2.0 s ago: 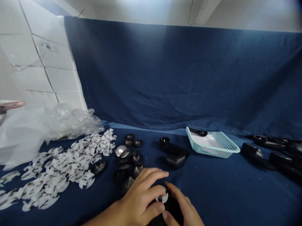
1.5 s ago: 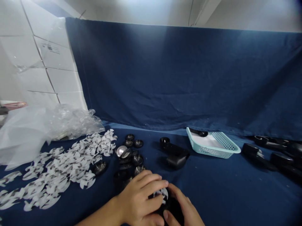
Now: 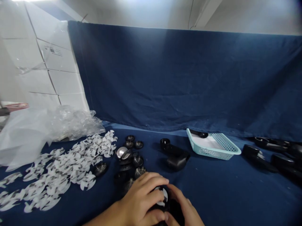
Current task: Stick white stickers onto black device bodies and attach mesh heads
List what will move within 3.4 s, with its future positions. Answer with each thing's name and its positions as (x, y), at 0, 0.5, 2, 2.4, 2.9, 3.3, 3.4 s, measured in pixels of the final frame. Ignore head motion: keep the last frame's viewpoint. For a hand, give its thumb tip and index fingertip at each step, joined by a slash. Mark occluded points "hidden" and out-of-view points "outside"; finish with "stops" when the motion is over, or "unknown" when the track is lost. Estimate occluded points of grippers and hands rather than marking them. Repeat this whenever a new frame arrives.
left hand: (164, 225)/(164, 203) (160, 203)/(161, 194) (164, 186)/(170, 199) (162, 188)/(161, 202) (163, 207)/(162, 206) (160, 196)/(162, 194) (161, 197)/(163, 193)

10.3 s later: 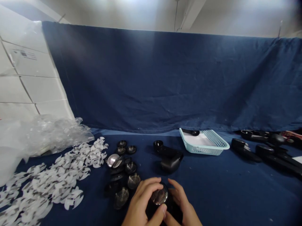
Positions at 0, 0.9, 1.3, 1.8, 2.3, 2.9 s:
black handheld device body: (170, 208) (172, 210) (171, 209) (167, 207) (175, 197) (174, 195)
round metal mesh head with black rim: (159, 195) (160, 197) (159, 197) (152, 192) (160, 190) (159, 190)
left hand: (158, 204)/(163, 188) (162, 212)/(168, 183) (160, 214)/(167, 183) (157, 203)/(157, 178) (159, 204)/(160, 175) (158, 204)/(158, 175)

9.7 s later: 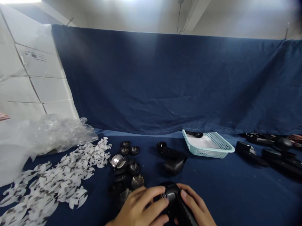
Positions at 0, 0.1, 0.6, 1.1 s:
left hand: (161, 216)/(169, 201) (162, 216)/(166, 196) (164, 205)/(161, 184) (165, 212)/(163, 184)

